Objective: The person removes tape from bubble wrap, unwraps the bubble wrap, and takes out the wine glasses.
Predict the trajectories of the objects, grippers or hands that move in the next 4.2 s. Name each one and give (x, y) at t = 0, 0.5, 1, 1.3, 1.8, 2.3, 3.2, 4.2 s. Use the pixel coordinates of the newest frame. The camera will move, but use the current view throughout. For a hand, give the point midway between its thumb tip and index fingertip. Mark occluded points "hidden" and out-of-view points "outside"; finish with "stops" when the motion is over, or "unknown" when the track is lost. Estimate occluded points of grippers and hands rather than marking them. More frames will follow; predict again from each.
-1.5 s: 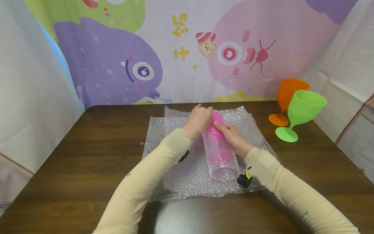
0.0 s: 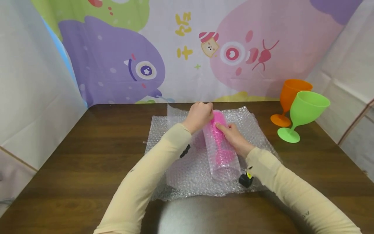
right hand: (218, 126) (215, 127) (217, 126) (218, 126) (220, 126) (221, 114) (217, 113) (228, 112)

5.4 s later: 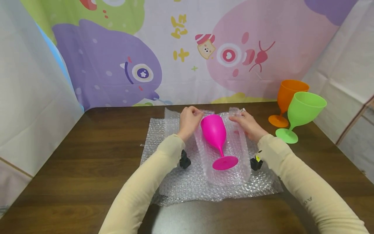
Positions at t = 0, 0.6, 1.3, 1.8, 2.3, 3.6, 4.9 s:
left hand: (199, 114) (193, 112) (185, 117) (184, 121) (183, 122) (185, 131) (188, 140)
right hand: (228, 117) (233, 117) (240, 120) (244, 124) (247, 126) (250, 132) (253, 141)

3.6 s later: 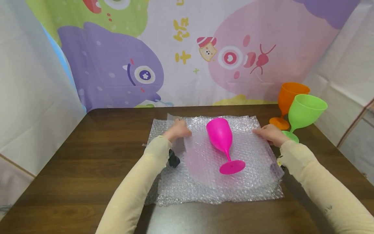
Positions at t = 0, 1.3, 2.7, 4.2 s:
left hand: (186, 133) (189, 141) (184, 137) (187, 141)
right hand: (251, 134) (254, 142) (246, 112) (219, 122)

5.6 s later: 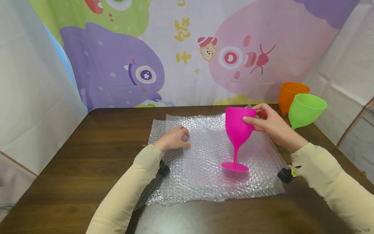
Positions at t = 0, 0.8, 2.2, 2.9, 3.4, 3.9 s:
pink plastic wine glass: (239, 131) (257, 116) (294, 112) (312, 123) (317, 131) (320, 133)
right hand: (243, 115) (264, 109) (299, 106) (317, 116) (321, 124) (323, 127)

